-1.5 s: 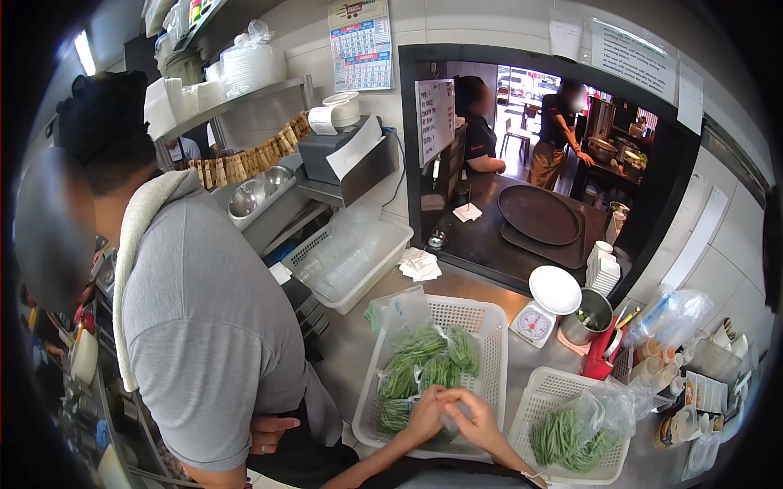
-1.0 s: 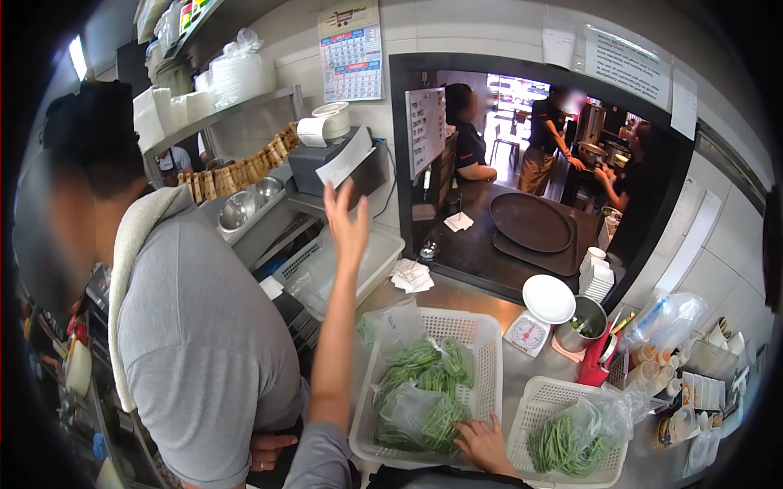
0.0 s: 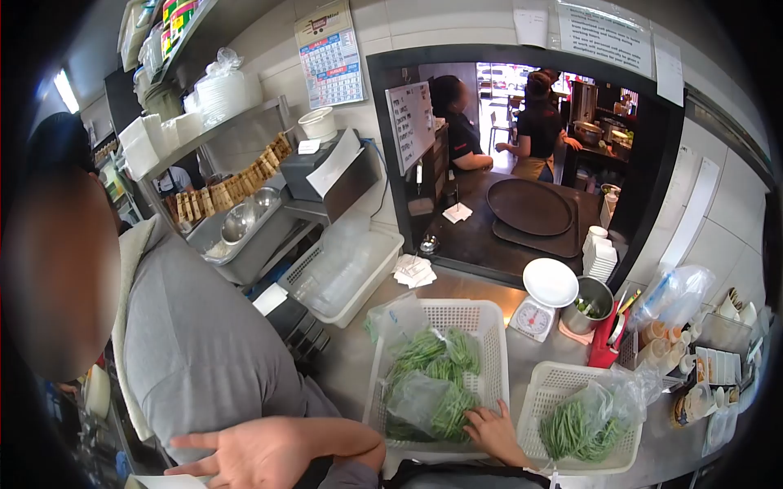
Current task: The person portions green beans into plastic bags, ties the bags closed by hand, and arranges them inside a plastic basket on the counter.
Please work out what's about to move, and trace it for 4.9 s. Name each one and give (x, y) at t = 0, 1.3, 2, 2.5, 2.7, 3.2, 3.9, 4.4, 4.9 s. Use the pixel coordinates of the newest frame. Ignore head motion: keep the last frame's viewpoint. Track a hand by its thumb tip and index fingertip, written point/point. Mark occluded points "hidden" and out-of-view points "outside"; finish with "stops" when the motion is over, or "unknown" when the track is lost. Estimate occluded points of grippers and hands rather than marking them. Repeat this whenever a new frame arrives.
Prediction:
white paper order ticket: (308, 147) (308, 147) (297, 138) (266, 140) (277, 135) (282, 144) (281, 156) (426, 245) (567, 349)
left hand: (269, 420)/(201, 429) outside (328, 146)/(313, 133) (301, 148)/(272, 139) (314, 150)/(287, 139) (302, 146)/(283, 139) (284, 151)/(270, 149) (425, 260)/(422, 244) (537, 362)/(533, 329)
right hand: (466, 429)/(468, 415) (529, 427)/(501, 399) (620, 419)/(607, 387) (480, 406)/(488, 383) (477, 408)/(485, 390) (478, 406)/(487, 396) (478, 406)/(487, 399) (480, 360)/(485, 326) (603, 379)/(587, 380)

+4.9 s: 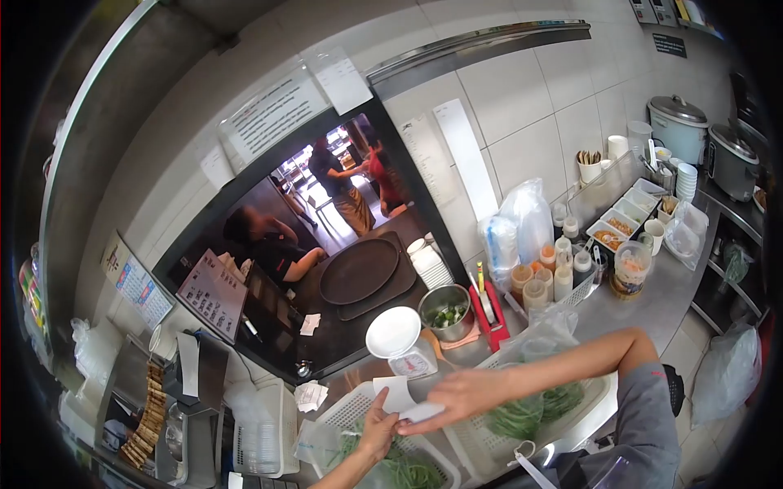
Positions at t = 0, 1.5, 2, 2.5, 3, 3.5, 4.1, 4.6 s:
white paper order ticket: (399, 399) (509, 462) outside hidden hidden hidden hidden hidden
left hand: (401, 415)/(385, 390) (509, 471)/(509, 446) outside unknown
right hand: (444, 402)/(411, 423) (517, 471)/(500, 445) outside unknown

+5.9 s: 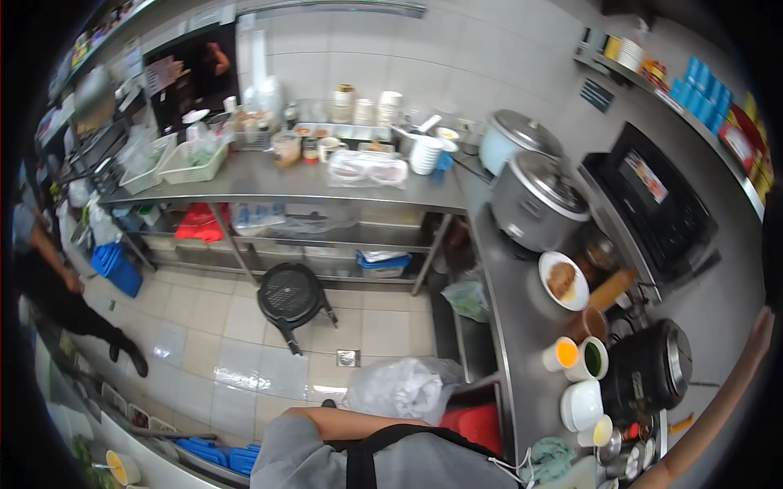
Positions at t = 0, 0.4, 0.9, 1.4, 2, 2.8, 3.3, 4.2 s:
left hand: (471, 468)/(474, 475) (316, 377)/(335, 386) (222, 349)/(238, 356) (165, 230)/(167, 238) (112, 201)/(115, 200) (127, 161)/(126, 160) (132, 165)/(133, 163) (126, 93)/(120, 91)

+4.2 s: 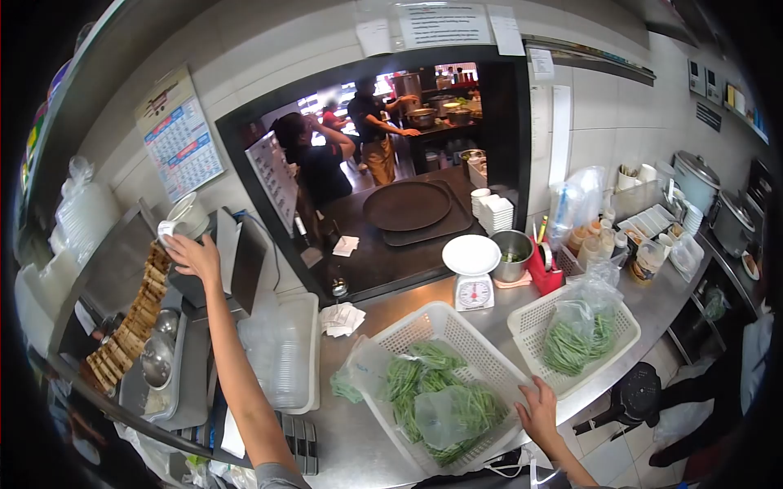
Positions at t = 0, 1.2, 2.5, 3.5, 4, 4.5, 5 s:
white paper order ticket: (168, 231) (404, 264) (391, 267) stops
clear plastic bag of green beans: (455, 418) (455, 418) (450, 413) (455, 402) (448, 399) (441, 375) (443, 381)
left hand: (206, 236)/(177, 234) (424, 255)/(427, 241) (437, 422)/(429, 418) (448, 384)/(450, 379) (456, 399)/(451, 384) (432, 380)/(425, 365) (427, 369)/(422, 346)
right hand: (516, 407)/(520, 389) (508, 416)/(509, 398) (490, 384)/(492, 378) (459, 396)/(452, 383) (440, 411)/(438, 401) (461, 378)/(461, 342) (465, 380)/(459, 355)

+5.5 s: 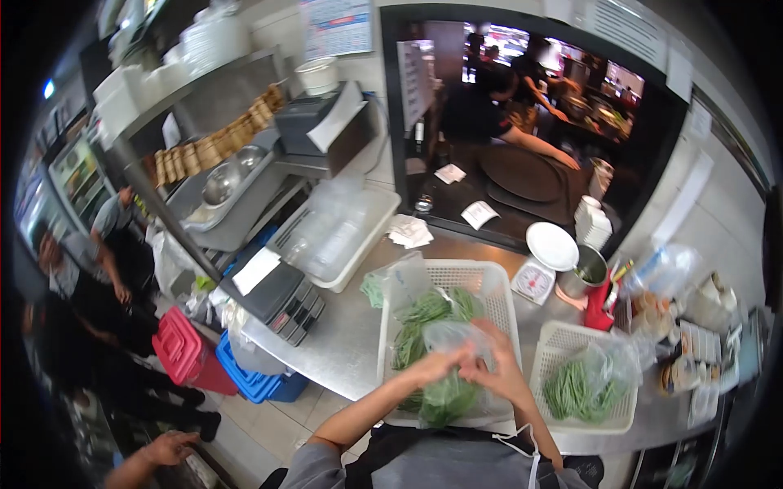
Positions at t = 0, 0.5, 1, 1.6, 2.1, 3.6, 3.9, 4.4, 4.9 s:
clear plastic bag of green beans: (450, 379) (448, 397) (443, 394) (447, 399) (428, 377) (447, 378) (439, 353) (432, 383) (431, 386)
left hand: (467, 345)/(465, 367) (455, 376)/(458, 386) (449, 395)/(441, 405) (450, 398)/(452, 412) (434, 380)/(434, 368) (458, 367)/(454, 357) (444, 346)/(442, 334) (433, 372)/(434, 363) (419, 357)/(420, 351)
right hand: (463, 367)/(481, 329) (469, 330)/(471, 341) (458, 335)/(448, 326) (466, 399)/(437, 386) (473, 371)/(483, 367) (477, 338)/(483, 330) (461, 337)/(468, 336) (448, 361)/(451, 373) (425, 370)/(428, 361)

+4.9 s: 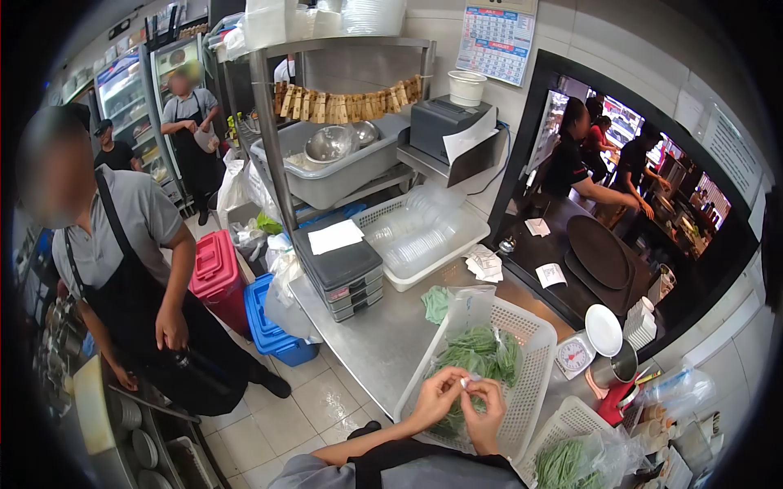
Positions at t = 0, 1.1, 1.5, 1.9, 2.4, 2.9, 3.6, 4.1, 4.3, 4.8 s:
clear plastic bag of green beans: (455, 411) (454, 408) (456, 412) (460, 412) (474, 410) (514, 415) stops
clear plastic bag of green beans: (566, 465) (566, 465) (566, 465) (566, 465) (566, 465) (566, 465) (601, 446) (488, 426) (489, 424) (479, 419)
left hand: (464, 380)/(467, 376) (458, 385)/(462, 389) (466, 395)/(467, 398) (466, 393)/(470, 389) (474, 403)/(474, 405) (485, 394)/(492, 384) (471, 391)/(474, 387) (497, 425)/(514, 409) (470, 424)/(481, 419) (470, 433)/(485, 433)
right hand: (465, 394)/(473, 387) (460, 391)/(476, 383) (469, 403)/(473, 396) (473, 402)/(476, 400) (488, 398)/(491, 397) (613, 418)/(629, 412) (606, 441)/(604, 448) (502, 428)/(508, 428) (517, 438)/(524, 436) (468, 446)/(464, 440)

